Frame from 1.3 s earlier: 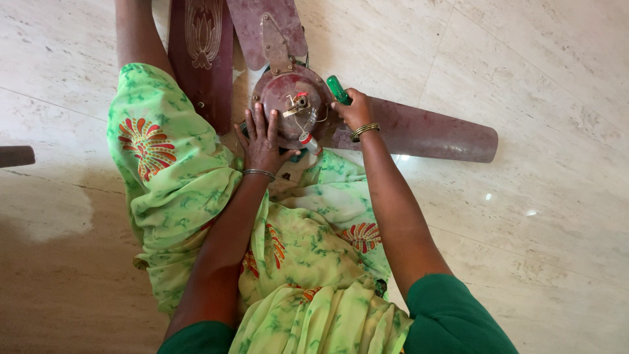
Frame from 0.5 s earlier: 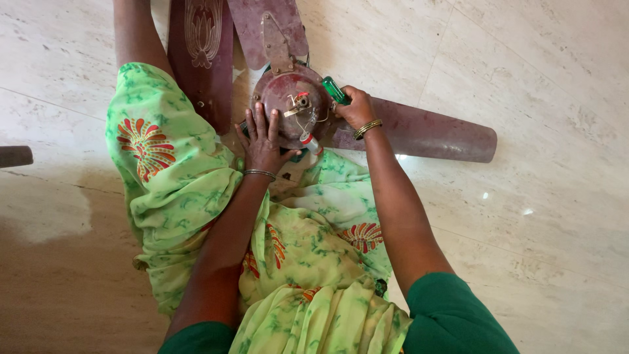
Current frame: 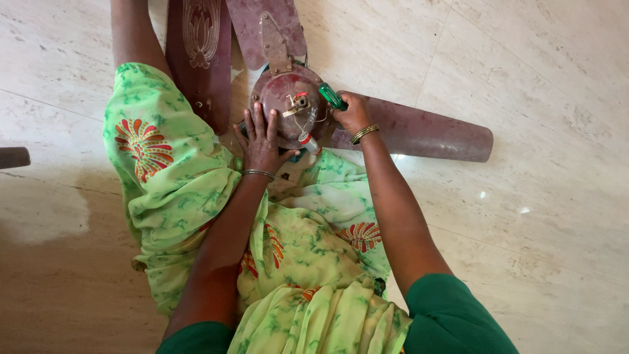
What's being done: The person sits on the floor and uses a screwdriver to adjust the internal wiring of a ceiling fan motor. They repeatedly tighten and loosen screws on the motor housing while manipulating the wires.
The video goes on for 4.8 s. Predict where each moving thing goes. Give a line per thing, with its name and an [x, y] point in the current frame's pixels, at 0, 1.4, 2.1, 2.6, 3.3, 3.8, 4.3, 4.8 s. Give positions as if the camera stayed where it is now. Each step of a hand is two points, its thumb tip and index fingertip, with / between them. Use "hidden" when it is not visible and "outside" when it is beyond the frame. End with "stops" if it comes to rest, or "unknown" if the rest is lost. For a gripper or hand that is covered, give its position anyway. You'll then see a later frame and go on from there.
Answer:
green-handled screwdriver: [335, 100] [334, 103] [350, 161] [336, 177] stops
right hand: [333, 112]/[334, 105] [330, 112]/[334, 106] [343, 168]/[345, 159] [340, 127]/[342, 122] [336, 110]/[332, 105] stops

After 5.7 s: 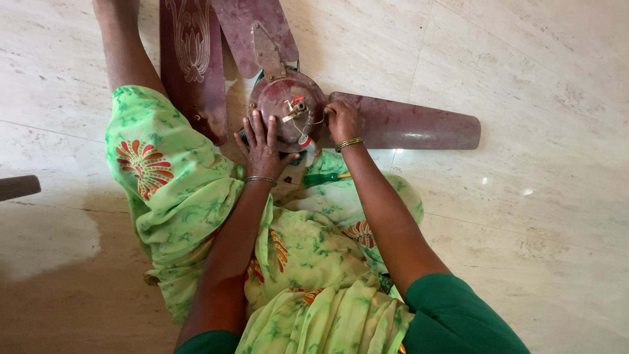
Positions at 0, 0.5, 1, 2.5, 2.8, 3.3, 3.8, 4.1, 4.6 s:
right hand: [328, 110]/[329, 107] [332, 111]/[332, 107] [335, 113]/[329, 107] [330, 112]/[328, 107] [330, 112]/[329, 106] [326, 113]/[330, 109] [330, 115]/[328, 106] [331, 115]/[329, 108] [337, 161]/[338, 157]

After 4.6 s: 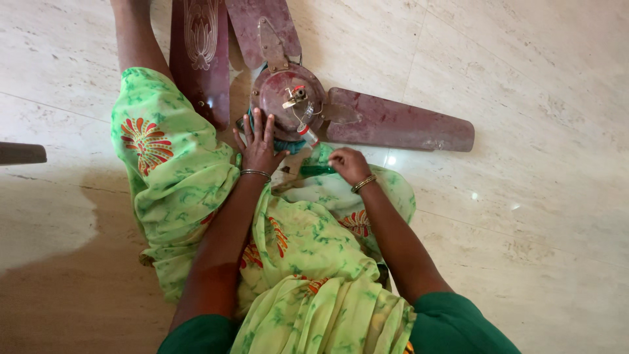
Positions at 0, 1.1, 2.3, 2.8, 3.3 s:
green-handled screwdriver: [326, 169] [389, 141] [361, 104] [346, 88] [340, 83]
left hand: [287, 154]/[270, 113] [323, 164]/[313, 141] [267, 151]/[260, 140] stops
right hand: [331, 158]/[332, 155] [389, 131]/[397, 125] [361, 102]/[368, 94] [344, 85]/[356, 82] [340, 78]/[353, 80]

